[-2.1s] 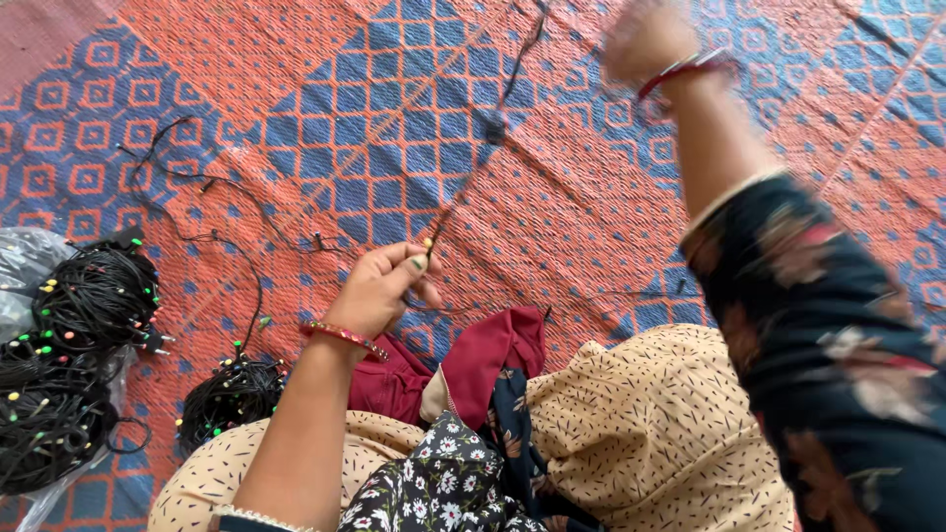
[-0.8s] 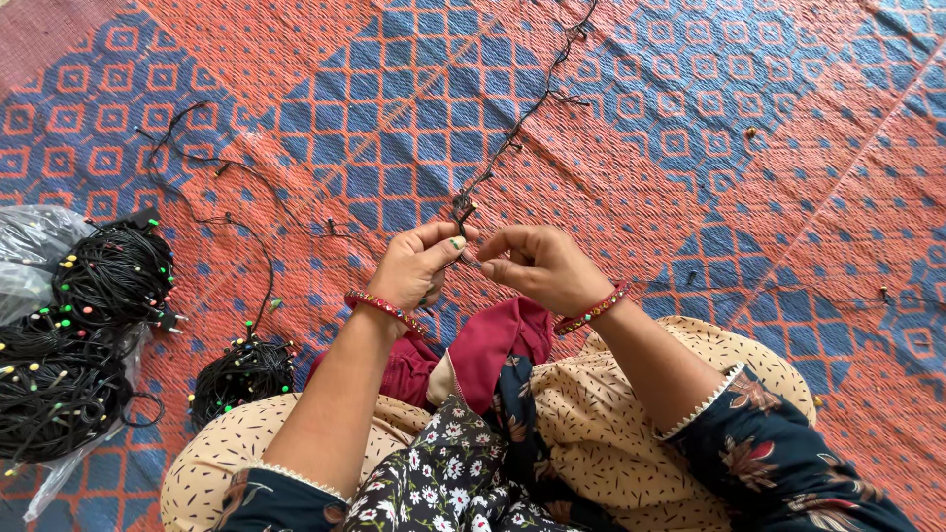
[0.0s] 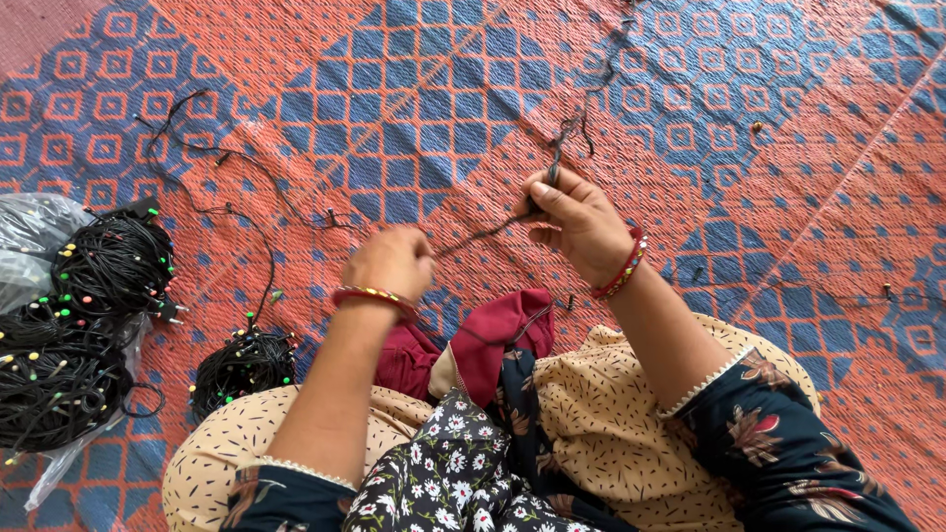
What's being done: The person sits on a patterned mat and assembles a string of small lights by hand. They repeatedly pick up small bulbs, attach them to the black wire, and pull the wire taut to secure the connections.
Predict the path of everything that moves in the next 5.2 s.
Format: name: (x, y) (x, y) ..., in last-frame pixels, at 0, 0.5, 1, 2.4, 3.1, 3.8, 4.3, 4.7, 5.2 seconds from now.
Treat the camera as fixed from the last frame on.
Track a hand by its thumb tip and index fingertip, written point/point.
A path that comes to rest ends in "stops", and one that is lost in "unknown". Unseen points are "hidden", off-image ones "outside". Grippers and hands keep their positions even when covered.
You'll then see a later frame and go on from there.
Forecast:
black string light wire: (517, 219) (508, 219) (515, 195) (510, 243) (517, 215) (505, 197) (460, 248) (473, 228) (484, 228)
left hand: (429, 262)/(429, 258) (393, 219)/(384, 217) (437, 274)/(424, 264) (479, 263)/(478, 269) (461, 221)/(454, 225) (446, 208)/(445, 216) (415, 198)/(398, 215) (442, 220)/(461, 197) (465, 244)/(464, 242)
right hand: (538, 187)/(530, 186) (570, 225)/(546, 219) (571, 162)/(568, 138) (518, 216)/(500, 219) (521, 261)/(511, 270) (507, 256)/(494, 247) (479, 298)/(465, 296) (502, 286)/(487, 286) (498, 284)/(484, 238)

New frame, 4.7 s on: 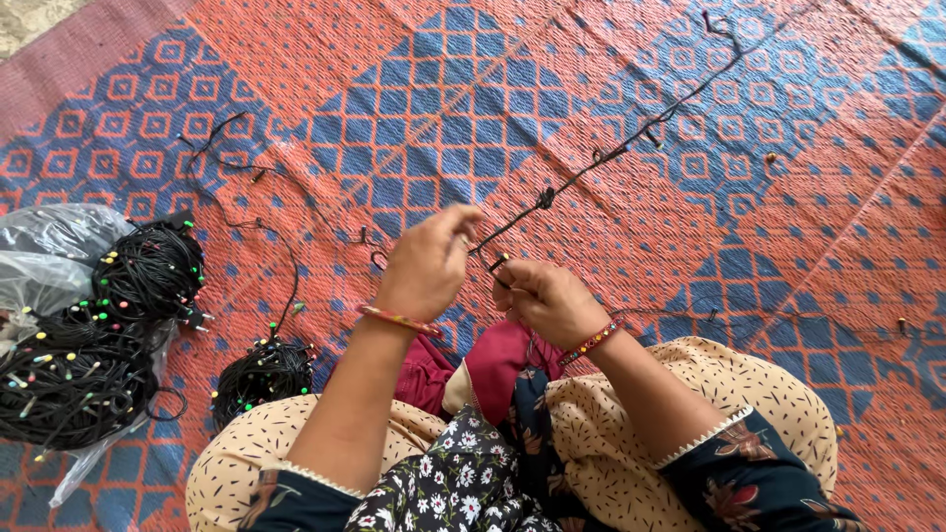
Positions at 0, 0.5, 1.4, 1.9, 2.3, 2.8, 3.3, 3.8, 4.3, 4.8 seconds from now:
black string light wire: (488, 241) (498, 242) (520, 255) (548, 230) (568, 227) (617, 211) (604, 234) (521, 253) (511, 270) (505, 250)
left hand: (458, 233)/(477, 211) (479, 257)/(478, 255) (497, 262)/(488, 262) (485, 244)/(473, 249) (480, 238)/(470, 239) (608, 234)/(598, 204) (587, 217)/(570, 228) (509, 241)/(505, 256) (488, 279)/(491, 274) (473, 270)/(478, 282)
right hand: (514, 299)/(499, 298) (511, 297)/(498, 251) (543, 234)/(536, 212) (576, 244)/(586, 216) (649, 213)/(651, 190) (621, 222)/(616, 192) (624, 249)/(617, 210) (542, 264)/(536, 255) (514, 241)/(498, 241) (574, 197)/(568, 196)

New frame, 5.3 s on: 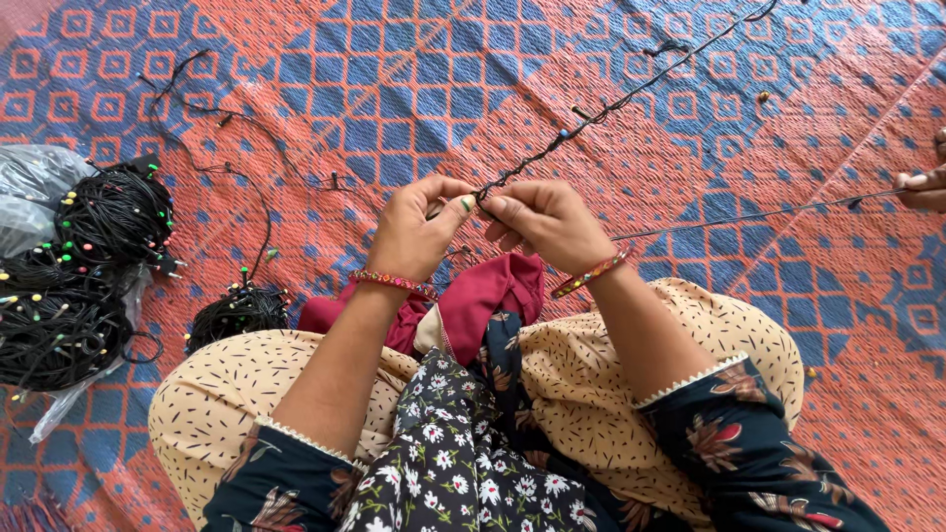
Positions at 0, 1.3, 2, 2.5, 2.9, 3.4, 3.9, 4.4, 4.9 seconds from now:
black string light wire: (485, 192) (491, 179) (472, 204) (497, 212) (508, 215) (526, 211) (512, 214) (526, 227) (536, 223)
left hand: (469, 200)/(473, 199) (409, 200)/(426, 195) (369, 161)/(380, 167) (483, 201)/(478, 199) (497, 236)/(493, 228) (514, 227)/(527, 247) (510, 230)/(511, 228) (525, 247)/(517, 249) (520, 218)/(531, 209)
right hand: (497, 202)/(486, 212) (524, 194)/(511, 167) (506, 239)/(482, 234) (503, 244)/(501, 244) (519, 238)/(503, 206) (552, 172)/(547, 142) (536, 226)/(549, 242) (525, 208)/(532, 225) (533, 195)/(519, 207)

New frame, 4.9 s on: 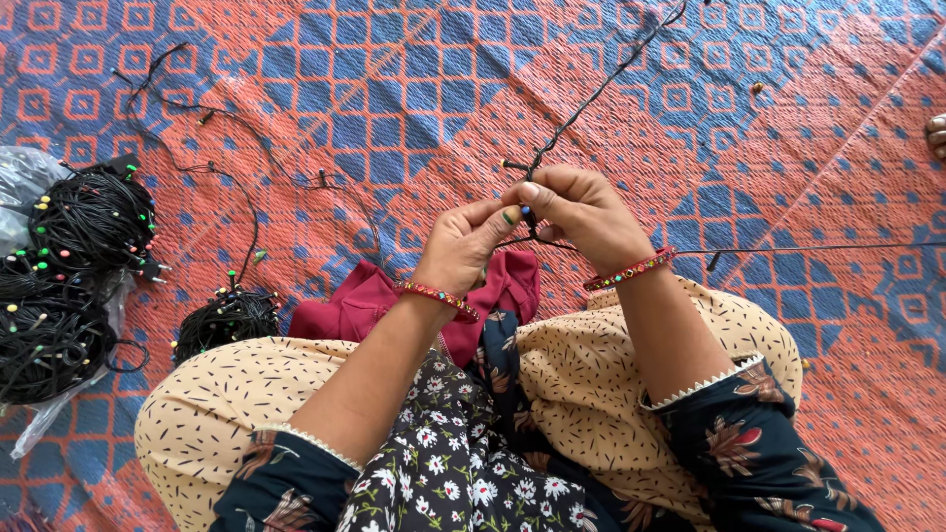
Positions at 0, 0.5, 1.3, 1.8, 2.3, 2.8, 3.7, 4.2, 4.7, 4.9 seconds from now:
black string light wire: (529, 219) (527, 221) (530, 220) (547, 231) (553, 239) (549, 232) (503, 219) (495, 209) (484, 202) (484, 202)
left hand: (512, 213)/(523, 204) (514, 218)/(515, 219) (511, 227)/(514, 227) (525, 230)/(530, 219) (535, 247)/(535, 254) (529, 250)/(534, 252) (487, 223)/(508, 212) (480, 201)/(486, 198) (468, 188)/(475, 186) (461, 183)/(466, 180)
right hand: (525, 190)/(512, 202) (522, 197)/(511, 201) (544, 223)/(544, 220) (550, 214)/(539, 222) (556, 212)/(541, 222) (564, 248)/(554, 249) (509, 245)/(502, 250) (498, 242)/(483, 239) (500, 215)/(495, 219) (499, 228)/(495, 219)

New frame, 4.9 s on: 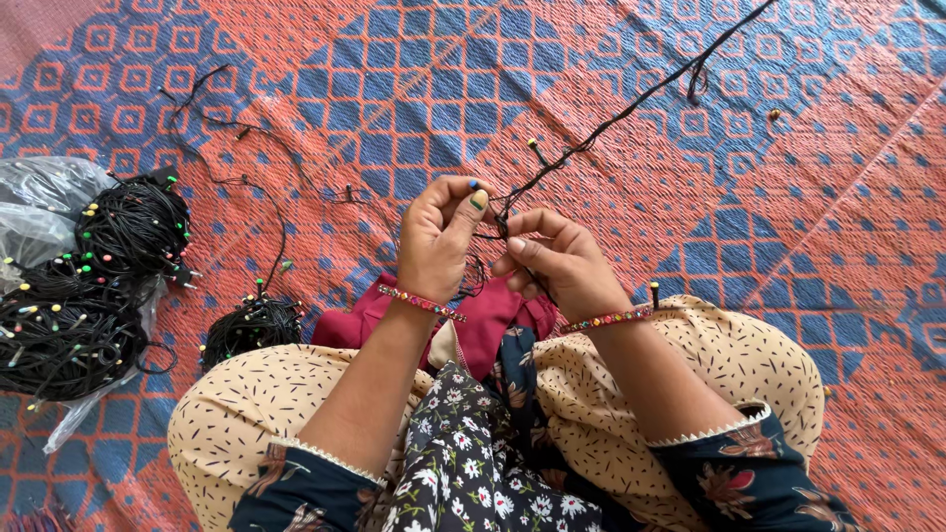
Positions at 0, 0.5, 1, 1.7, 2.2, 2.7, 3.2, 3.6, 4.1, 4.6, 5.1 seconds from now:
black string light wire: (504, 214) (517, 218) (522, 220) (535, 222) (530, 219) (536, 225) (518, 220) (522, 224) (519, 240) (523, 228) (527, 223)
left hand: (481, 196)/(486, 193) (498, 204)/(500, 196) (509, 231)/(503, 172) (523, 233)/(524, 221) (521, 223)/(518, 218) (520, 226)/(519, 220) (491, 209)/(491, 209) (510, 223)/(512, 212) (511, 224)/(507, 223) (508, 233)/(504, 224) (508, 224)/(498, 194)
right hand: (518, 240)/(514, 231) (503, 247)/(496, 244) (520, 243)/(515, 223) (557, 215)/(548, 205) (568, 201)/(569, 191) (553, 210)/(559, 161) (545, 216)/(540, 199) (536, 223)/(534, 213) (525, 242)/(521, 230) (532, 235)/(531, 204) (502, 246)/(503, 200)

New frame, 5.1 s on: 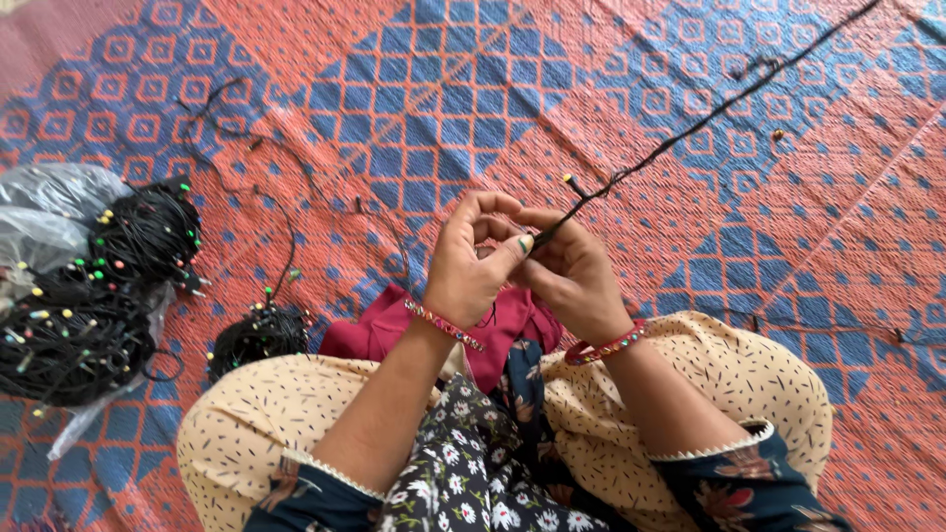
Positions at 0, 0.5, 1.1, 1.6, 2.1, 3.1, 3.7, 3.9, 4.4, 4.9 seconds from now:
black string light wire: (541, 239) (548, 235) (545, 212) (546, 230) (544, 205) (506, 237) (515, 228) (531, 227) (523, 233) (541, 224)
left hand: (522, 241)/(512, 211) (521, 244)/(523, 204) (522, 272)/(520, 220) (511, 258)/(503, 258) (436, 195)/(427, 201) (491, 234)/(490, 239) (506, 236)/(505, 235) (517, 242)/(517, 233) (511, 250)/(507, 245) (525, 255)/(527, 247)
right hand: (516, 262)/(518, 217) (595, 227)/(589, 216) (631, 202)/(626, 200) (548, 260)/(542, 213) (582, 229)/(571, 212) (566, 255)/(552, 253) (550, 257)/(543, 223) (520, 268)/(511, 235) (529, 257)/(519, 244) (543, 240)/(522, 232)

